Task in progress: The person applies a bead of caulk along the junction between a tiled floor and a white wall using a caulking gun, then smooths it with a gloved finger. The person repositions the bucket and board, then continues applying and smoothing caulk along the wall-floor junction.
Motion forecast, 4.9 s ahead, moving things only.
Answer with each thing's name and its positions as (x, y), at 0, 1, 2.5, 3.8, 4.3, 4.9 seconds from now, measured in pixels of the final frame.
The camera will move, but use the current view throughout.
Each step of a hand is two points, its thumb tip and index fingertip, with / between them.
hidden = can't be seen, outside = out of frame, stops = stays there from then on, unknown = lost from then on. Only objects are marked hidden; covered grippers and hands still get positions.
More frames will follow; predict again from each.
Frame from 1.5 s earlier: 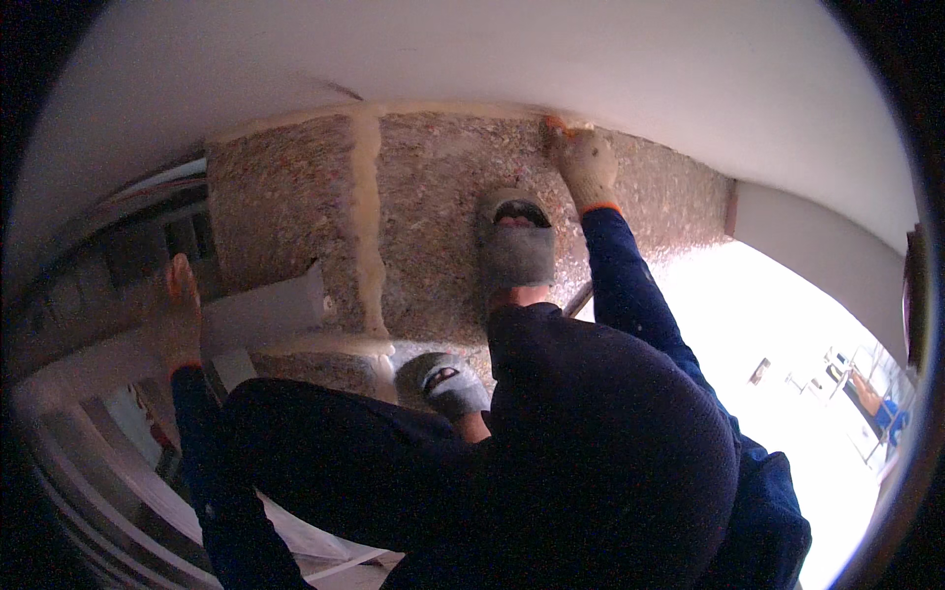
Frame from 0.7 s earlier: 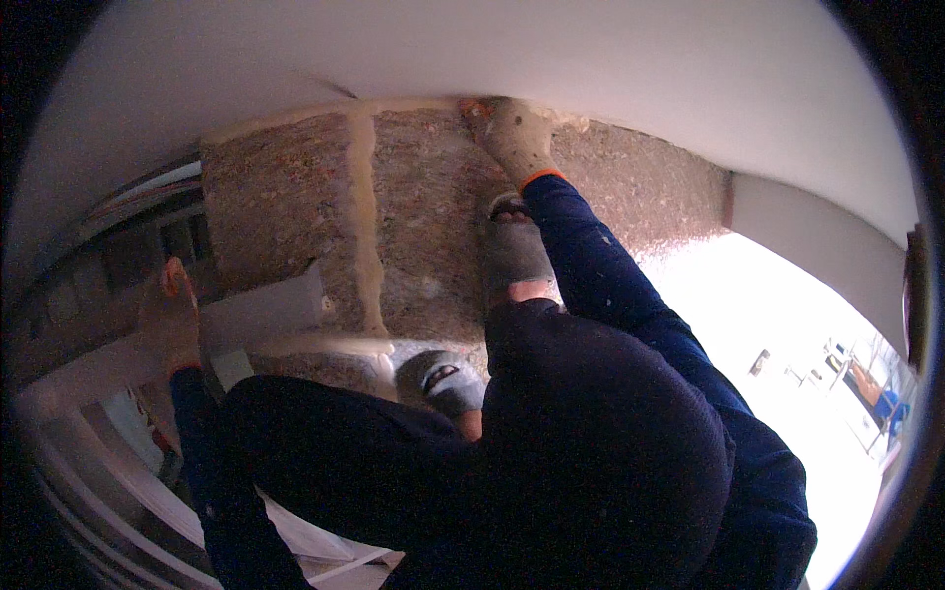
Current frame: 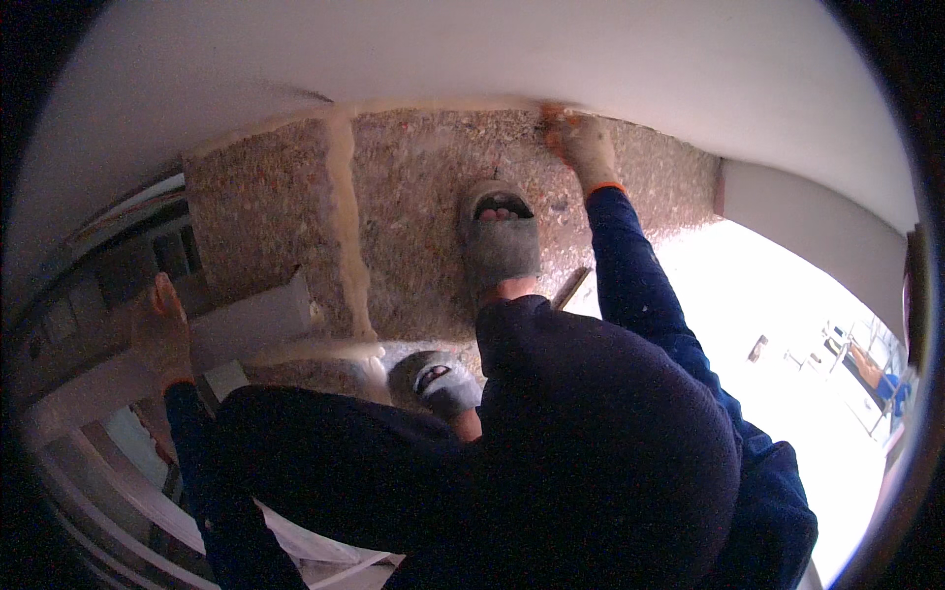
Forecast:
right hand: (547, 112)/(553, 126) (414, 142)/(424, 127) (518, 139)/(479, 111) (612, 142)/(587, 124) (605, 138)/(592, 119) (619, 144)/(601, 123)

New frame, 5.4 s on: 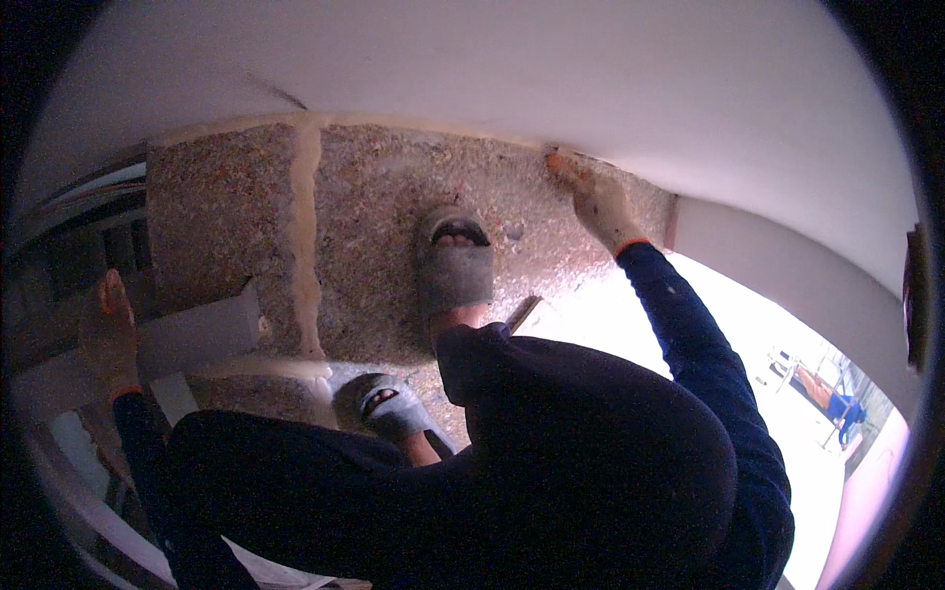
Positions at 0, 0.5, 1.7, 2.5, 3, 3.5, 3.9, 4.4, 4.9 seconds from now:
left hand: (119, 300)/(111, 270) (113, 290)/(102, 267) (114, 276)/(108, 281) (126, 272)/(125, 283) (126, 265)/(130, 288) (124, 270)/(125, 288) stops
right hand: (590, 189)/(565, 165) (555, 168)/(525, 144) (522, 147)/(539, 147) (397, 198)/(389, 155) (167, 218)/(137, 194) (276, 186)/(242, 153) (357, 215)/(329, 162) (192, 199)/(166, 173) (187, 223)/(156, 196)

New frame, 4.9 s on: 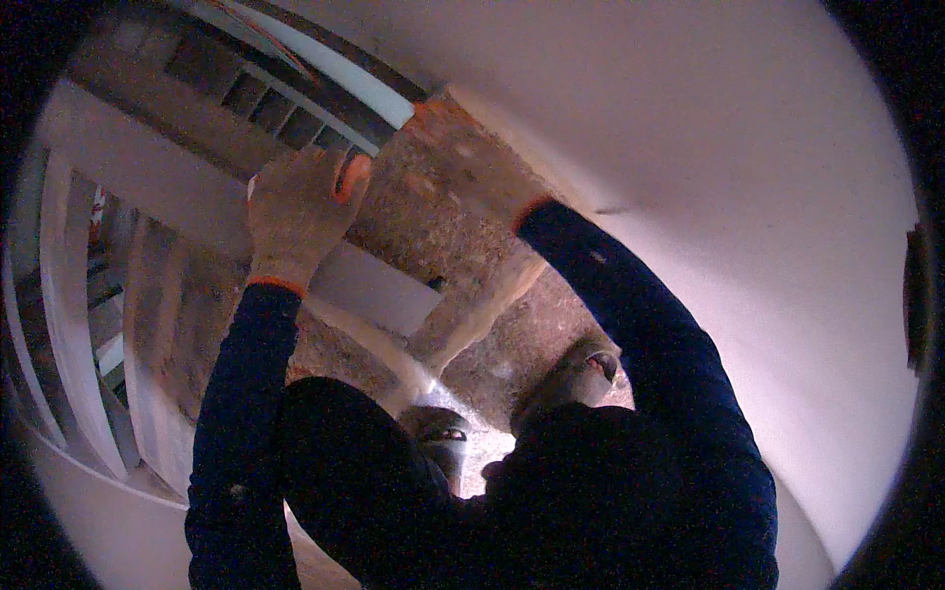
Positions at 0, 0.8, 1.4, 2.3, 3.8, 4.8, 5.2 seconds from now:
left hand: (361, 162)/(332, 170) (342, 161)/(325, 155) (334, 164)/(319, 160) (327, 154)/(300, 154) (360, 167)/(334, 138) (619, 319)/(636, 300) (710, 480)/(718, 463)
right hand: (426, 179)/(421, 130) (595, 320)/(605, 281) (580, 312)/(586, 272) (588, 336)/(596, 296) outside (553, 504)/(583, 503) (551, 500)/(566, 496)

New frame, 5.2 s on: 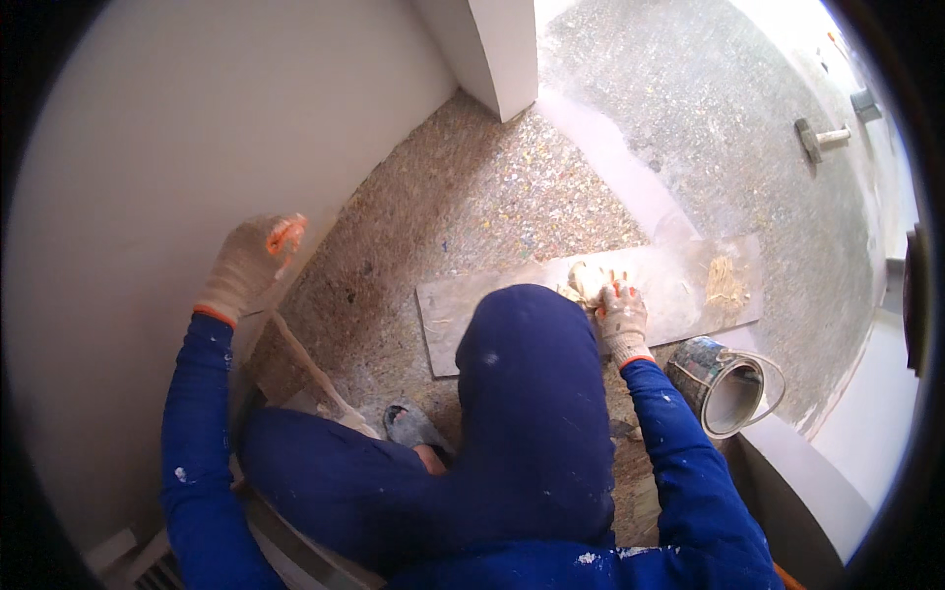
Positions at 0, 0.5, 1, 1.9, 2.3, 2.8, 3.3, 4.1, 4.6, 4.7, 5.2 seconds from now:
piece of beige putty: hidden hidden hidden hidden hidden (672, 310) (673, 297) (690, 326) (700, 346) (702, 350) (711, 358)
left hand: (292, 239)/(298, 218) (344, 198)/(346, 188) (327, 214)/(339, 203) (324, 197)/(342, 174) (342, 199)/(352, 187) (683, 255)/(678, 259) (679, 313)/(689, 290) (688, 251)/(694, 250) (678, 233)/(683, 226) (677, 233)/(685, 235) (682, 250)/(680, 266)
right hand: (603, 310)/(608, 285) (598, 301)/(600, 285) (610, 313)/(626, 278) (625, 304)/(636, 287) (628, 305)/(632, 296) (670, 324)/(669, 308) (688, 303)/(697, 284) (705, 269)/(691, 247) (692, 310)/(687, 287) (722, 342)/(709, 325) (721, 391)/(722, 384)

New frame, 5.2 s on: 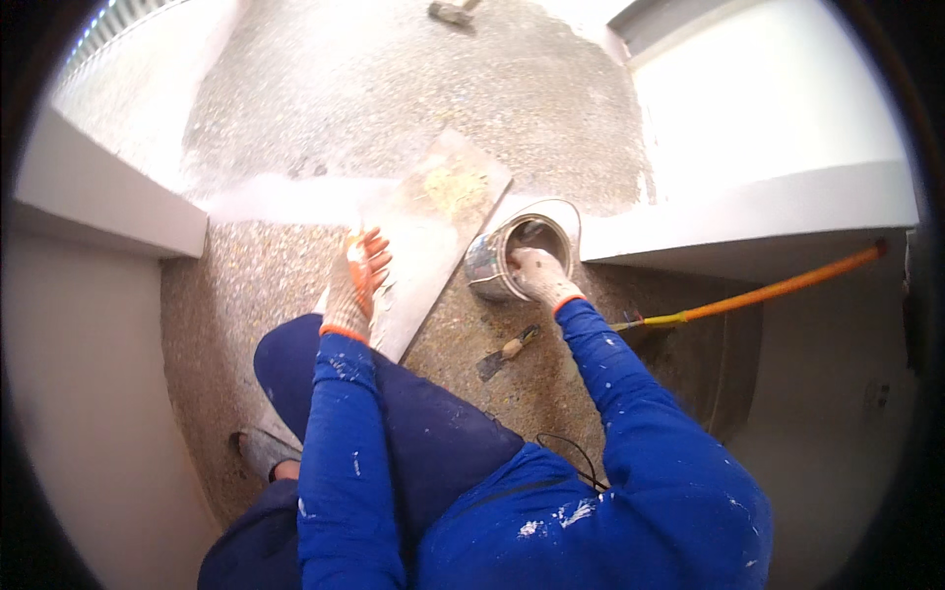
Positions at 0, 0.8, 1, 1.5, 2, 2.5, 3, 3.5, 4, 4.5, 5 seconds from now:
piece of beige putty: (449, 270) (473, 265) (422, 268) hidden hidden hidden (139, 395) (187, 389) (190, 378) (194, 385) (186, 362)
left hand: (351, 226)/(375, 230) (434, 237)/(447, 247) (428, 229)/(443, 242) (403, 232)/(421, 230) (394, 228)/(415, 228) (398, 241)/(400, 216) (121, 371)/(140, 334) (188, 400)/(186, 379) (189, 394)/(194, 379) (183, 402)/(198, 386) (176, 382)/(187, 363)
right hand: (515, 266)/(513, 260) (490, 254)/(484, 235) (439, 258)/(433, 240) (409, 233)/(408, 221) (384, 240)/(391, 220) (363, 240)/(375, 210) (117, 354)/(116, 326) (183, 373)/(187, 371) (189, 361)/(190, 359) (193, 365)/(194, 363) (184, 333)/(190, 331)

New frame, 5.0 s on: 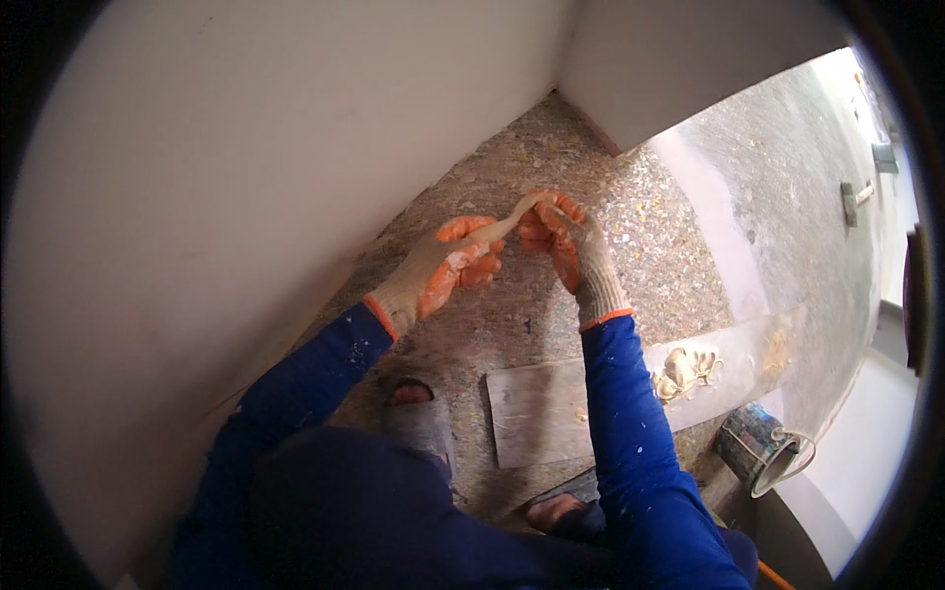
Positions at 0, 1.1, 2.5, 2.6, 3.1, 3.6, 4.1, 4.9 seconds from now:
piece of beige putty: (502, 226) (529, 127) (512, 141) (512, 142) (504, 149) (504, 152) (498, 156) (472, 179)
left hand: (482, 241)/(492, 224) (513, 173)/(515, 135) (491, 199)/(485, 171) (489, 200)/(483, 172) (468, 218)/(464, 192) (457, 222)/(458, 199) (449, 209)/(458, 181) (452, 208)/(461, 187)
right hand: (543, 202)/(532, 199) (542, 130)/(555, 111) (545, 120)/(549, 111) (545, 124)/(548, 116) (545, 132)/(550, 123) (540, 140)/(539, 128) (529, 153)/(530, 136) (495, 171)/(503, 159)

